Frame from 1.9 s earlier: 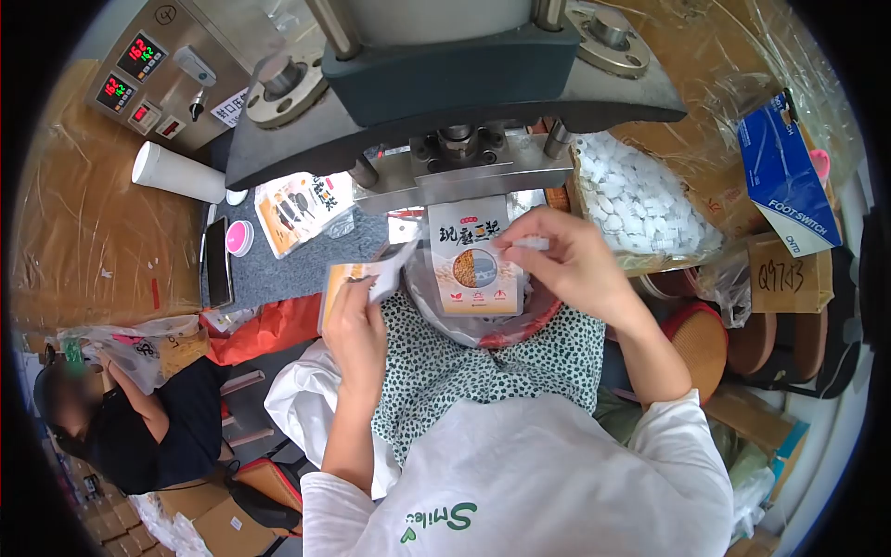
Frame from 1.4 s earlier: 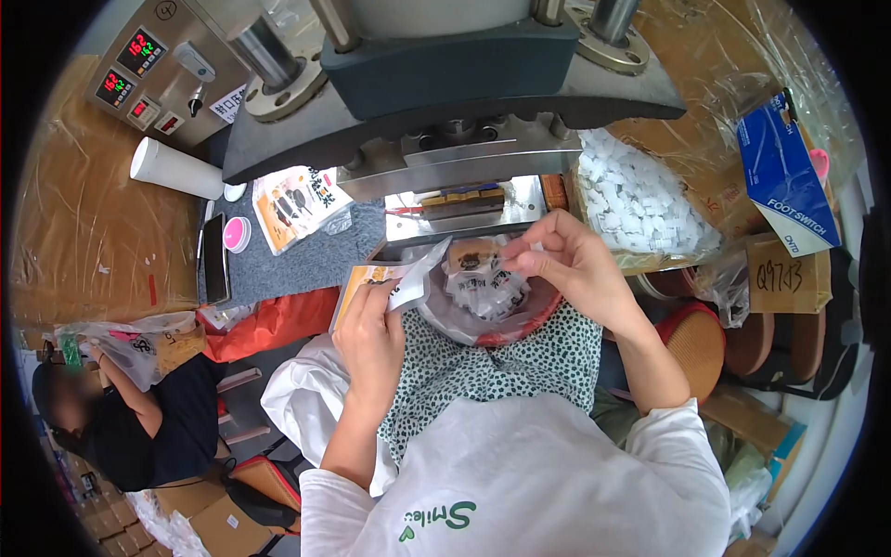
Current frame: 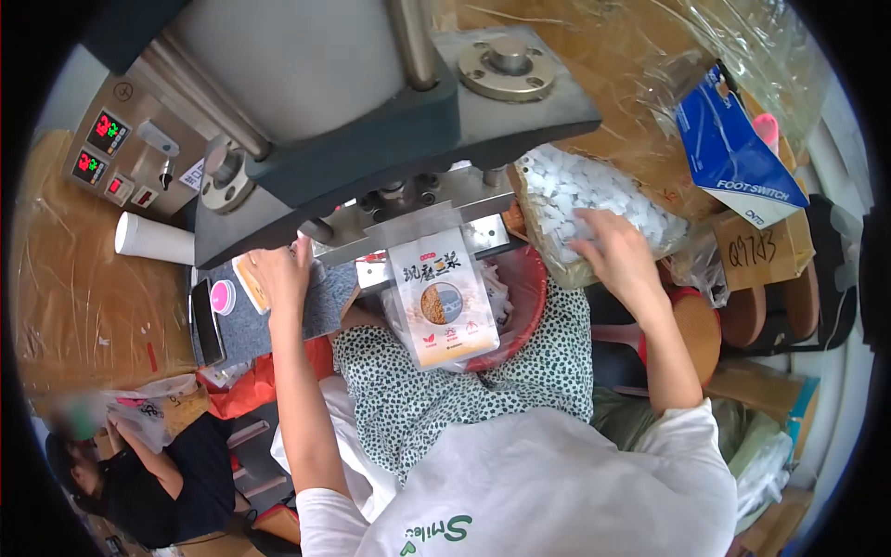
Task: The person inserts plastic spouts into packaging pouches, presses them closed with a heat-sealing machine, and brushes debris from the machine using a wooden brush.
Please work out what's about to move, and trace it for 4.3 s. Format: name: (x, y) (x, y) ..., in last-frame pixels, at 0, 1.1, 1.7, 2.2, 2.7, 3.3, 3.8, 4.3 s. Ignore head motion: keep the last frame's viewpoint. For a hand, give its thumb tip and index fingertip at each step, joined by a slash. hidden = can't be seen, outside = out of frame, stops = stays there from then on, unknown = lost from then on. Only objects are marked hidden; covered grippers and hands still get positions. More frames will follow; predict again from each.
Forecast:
printed soy milk pouch: (271, 273) (396, 337) (438, 301) (433, 288) (433, 288) hidden hidden hidden
printed soy milk pouch: hidden (288, 273) (288, 273) (342, 314) (411, 321) (440, 297) (437, 292) hidden
printed soy milk pouch: hidden hidden hidden (286, 273) (286, 273) (286, 273) (314, 308) (399, 336)
white plastic spout: (581, 230) (429, 309) hidden hidden hidden hidden hidden hidden
white plastic spout: hidden hidden (548, 229) (458, 273) (448, 277) (423, 233) hidden hidden
white plastic spout: hidden hidden hidden hidden hidden hidden (553, 209) (416, 315)
left hand: (297, 244)/(280, 234) (391, 347)/(393, 331) (415, 267)/(428, 269) (335, 339)/(334, 327) (401, 337)/(397, 329) (418, 277)/(432, 283) (339, 326)/(326, 310) (384, 348)/(383, 337)
right hand: (581, 240)/(584, 221) (433, 321)/(425, 299) (551, 232)/(547, 214) (471, 277)/(452, 265) (456, 282)/(445, 271) (512, 249)/(505, 234) (554, 219)/(548, 207) (429, 315)/(419, 303)

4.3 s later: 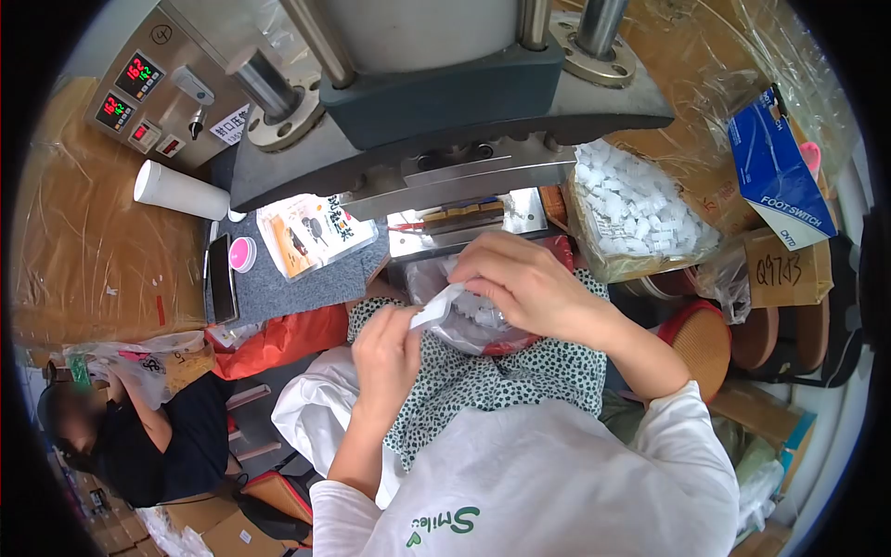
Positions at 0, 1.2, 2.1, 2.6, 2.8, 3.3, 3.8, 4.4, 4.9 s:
printed soy milk pouch: (433, 309) (474, 273) hidden hidden hidden hidden hidden hidden hidden
printed soy milk pouch: (315, 231) (315, 231) (469, 309) (473, 263) (473, 263) (473, 263) hidden hidden hidden
printed soy milk pouch: hidden hidden (310, 229) (310, 229) (351, 257) (428, 291) (472, 296) (467, 275) (467, 275)
printed soy milk pouch: hidden hidden hidden hidden (308, 228) (308, 228) (308, 228) (343, 257) (390, 299)
white plastic spout: hidden hidden hidden hidden (600, 206) (488, 262) (466, 218) hidden hidden
white plastic spout: hidden hidden hidden hidden hidden hidden hidden (597, 204) (458, 256)
left hand: (411, 321)/(413, 309) (402, 236)/(387, 233) (456, 297)/(455, 297) (384, 238)/(354, 222) (378, 283)/(363, 252) (400, 318)/(404, 297) (456, 277)/(458, 284) (388, 283)/(360, 251) (380, 324)/(383, 297)
right hand: (469, 290)/(461, 276) (593, 216)/(586, 198) (488, 256)/(488, 228) (596, 227)/(594, 207) (601, 216)/(599, 198) (498, 271)/(486, 254) (523, 243)/(527, 206) (596, 211)/(596, 196) (469, 267)/(456, 237)

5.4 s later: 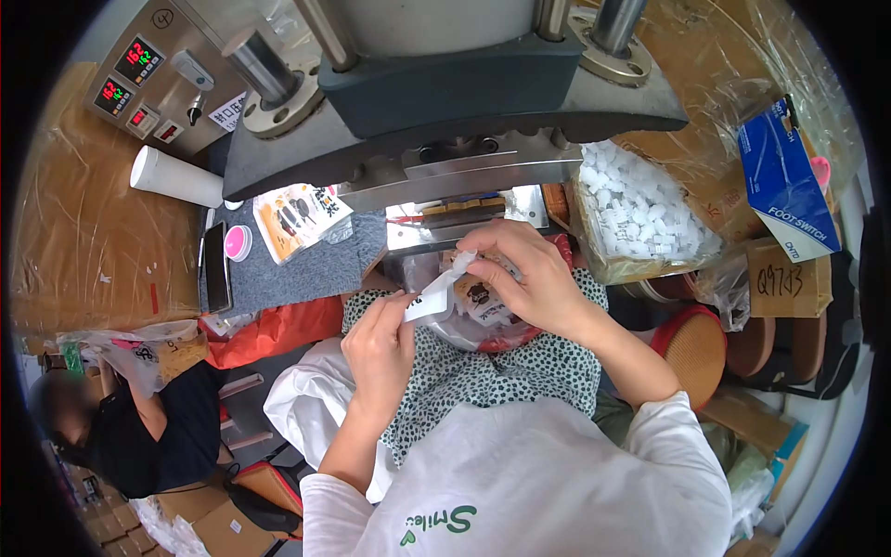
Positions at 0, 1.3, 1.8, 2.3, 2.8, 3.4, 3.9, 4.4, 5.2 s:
printed soy milk pouch: (430, 298) (472, 272) hidden hidden hidden hidden hidden hidden hidden
printed soy milk pouch: (301, 219) (336, 261) (432, 308) (477, 274) (473, 258) hidden hidden hidden hidden
printed soy milk pouch: hidden (301, 215) (301, 215) (301, 215) (341, 264) (428, 301) (466, 288) (476, 286) (473, 258)
white plastic spout: hidden (604, 211) (466, 281) hidden hidden hidden hidden hidden hidden
white plastic spout: hidden hidden hidden hidden (607, 214) (467, 275) (498, 263) (467, 207) hidden
left hand: (403, 317)/(410, 298) (353, 283)/(347, 255) (408, 320)/(417, 300) (459, 233)/(471, 240) (361, 287)/(351, 268) (407, 321)/(409, 304) (452, 307)/(450, 298) (455, 251)/(468, 259) (361, 228)/(331, 196)
right hand: (475, 267)/(468, 246) (606, 212)/(607, 196) (465, 292)/(462, 269) (576, 231)/(573, 216) (606, 226)/(611, 202) (476, 287)/(466, 265) (491, 282)/(487, 247) (519, 262)/(519, 228) (616, 220)/(617, 206)

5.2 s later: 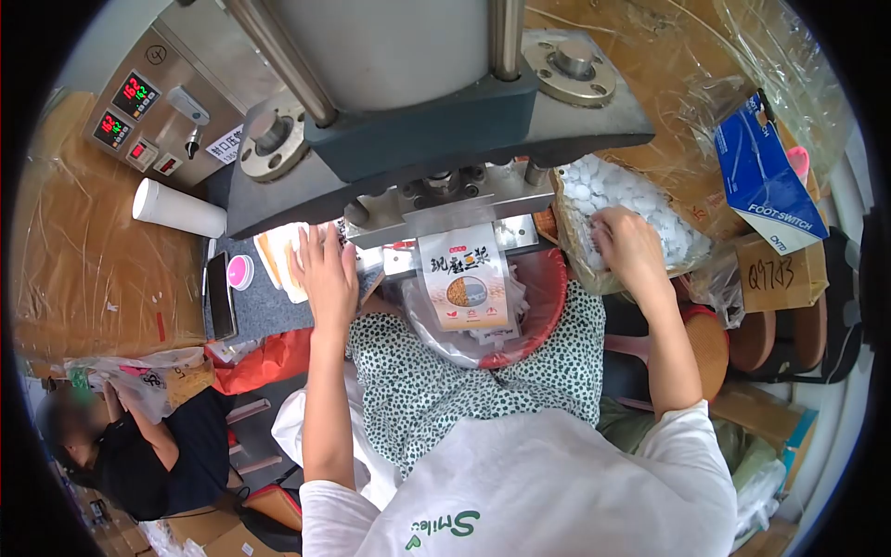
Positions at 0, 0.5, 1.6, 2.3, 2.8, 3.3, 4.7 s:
printed soy milk pouch: (299, 258) (372, 309) (470, 313) (479, 323) (471, 292) (472, 290) hidden
printed soy milk pouch: hidden (326, 256) (326, 256) (326, 256) (326, 256) (364, 278) (472, 295)
white plastic spout: hidden (462, 288) (497, 286) (479, 253) (455, 224) hidden hidden
white plastic spout: hidden hidden hidden hidden hidden (577, 219) (460, 224)
left hand: (358, 254)/(328, 224) (369, 333)/(373, 310) (469, 325)/(463, 324) (469, 314)/(471, 321) (450, 266)/(463, 269) (382, 306)/(371, 275) (458, 274)/(470, 282)
right hand: (603, 231)/(603, 218) (468, 298)/(461, 276) (501, 279)/(494, 266) (507, 273)/(507, 248) (578, 244)/(578, 224) (579, 233)/(580, 212) (546, 259)/(548, 227)

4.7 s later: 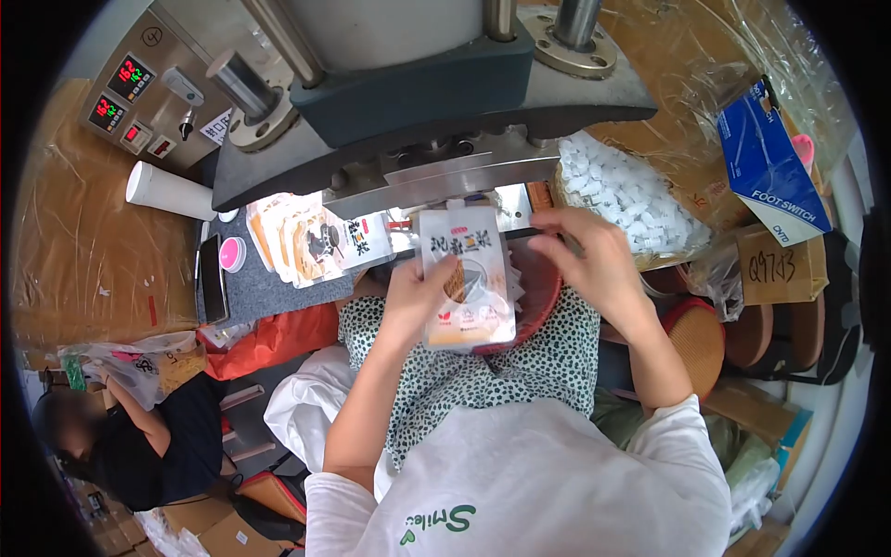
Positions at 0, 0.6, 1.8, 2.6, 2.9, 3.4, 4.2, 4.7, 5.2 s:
printed soy milk pouch: (338, 242) (336, 277) (463, 276) (457, 257) hidden hidden hidden hidden hidden
printed soy milk pouch: hidden (320, 233) (320, 233) (363, 284) (433, 299) (464, 275) (449, 250) hidden hidden
printed soy milk pouch: hidden hidden hidden (335, 246) (335, 246) (335, 246) (427, 302) (464, 273) (462, 275)
printed soy milk pouch: hidden hidden hidden hidden hidden hidden (318, 234) (318, 234) (340, 267)
white plastic spout: hidden (542, 223) (447, 205) hidden hidden hidden hidden hidden hidden
white plastic spout: hidden hidden hidden (505, 243) (462, 278) hidden hidden hidden hidden
left hand: (452, 255)/(464, 264) (341, 310)/(343, 289) (440, 241)/(449, 240) (355, 310)/(355, 288) (413, 320)/(420, 307) (434, 260)/(434, 263) (400, 319)/(409, 299) (450, 247)/(464, 257) (348, 289)/(347, 274)
right hand: (543, 241)/(546, 208) (549, 236)/(542, 216) (530, 254)/(527, 227) (512, 257)/(502, 231) (465, 284)/(450, 259) (602, 219)/(610, 212) (461, 278)/(454, 259) (557, 226)/(558, 200) (594, 201)/(590, 192)

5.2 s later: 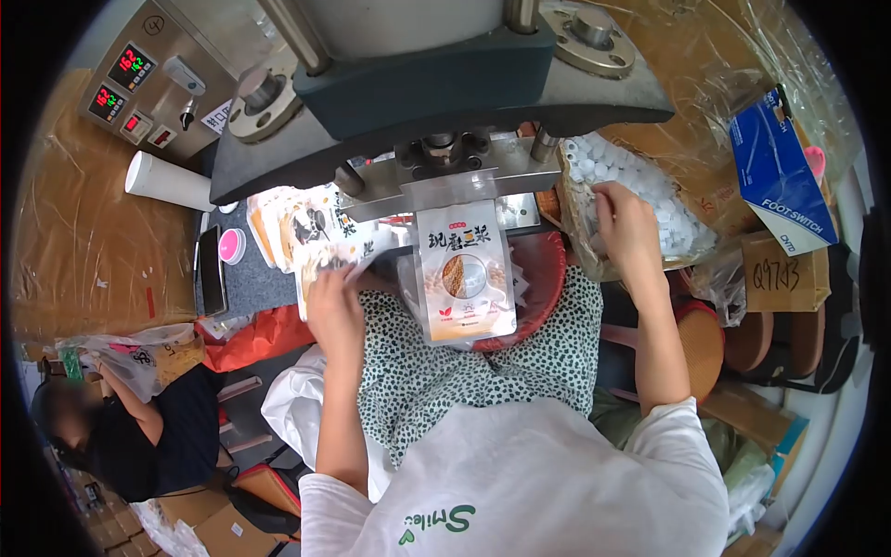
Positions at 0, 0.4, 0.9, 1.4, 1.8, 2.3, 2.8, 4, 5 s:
printed soy milk pouch: (341, 262) (406, 291) (472, 292) (463, 271) (463, 260) hidden hidden hidden hidden
printed soy milk pouch: hidden (319, 228) (319, 228) (319, 228) (344, 267) (413, 298) (473, 309) hidden hidden
printed soy milk pouch: hidden hidden hidden hidden (305, 222) (305, 222) (305, 222) (384, 288) (467, 270)
white plastic spout: hidden (457, 266) (487, 234) hidden hidden hidden hidden hidden hidden
white plastic spout: hidden hidden hidden hidden (593, 219) (487, 250) (475, 232) hidden hidden
white plastic spout: hidden hidden hidden hidden hidden hidden hidden (453, 258) (458, 199)
left hand: (349, 284)/(349, 268) (380, 316)/(387, 292) (461, 298)/(456, 299) (421, 243)/(417, 243) (346, 299)/(347, 277) (392, 320)/(392, 300) (466, 297)/(465, 303) (378, 310)/(382, 290) (449, 241)/(459, 246)
right hand: (601, 201)/(597, 192) (476, 272)/(464, 259) (503, 247)/(498, 224) (598, 233)/(604, 223) (578, 225)/(575, 206) (484, 264)/(482, 243) (505, 246)/(506, 215) (472, 267)/(461, 244) (555, 238)/(559, 207)

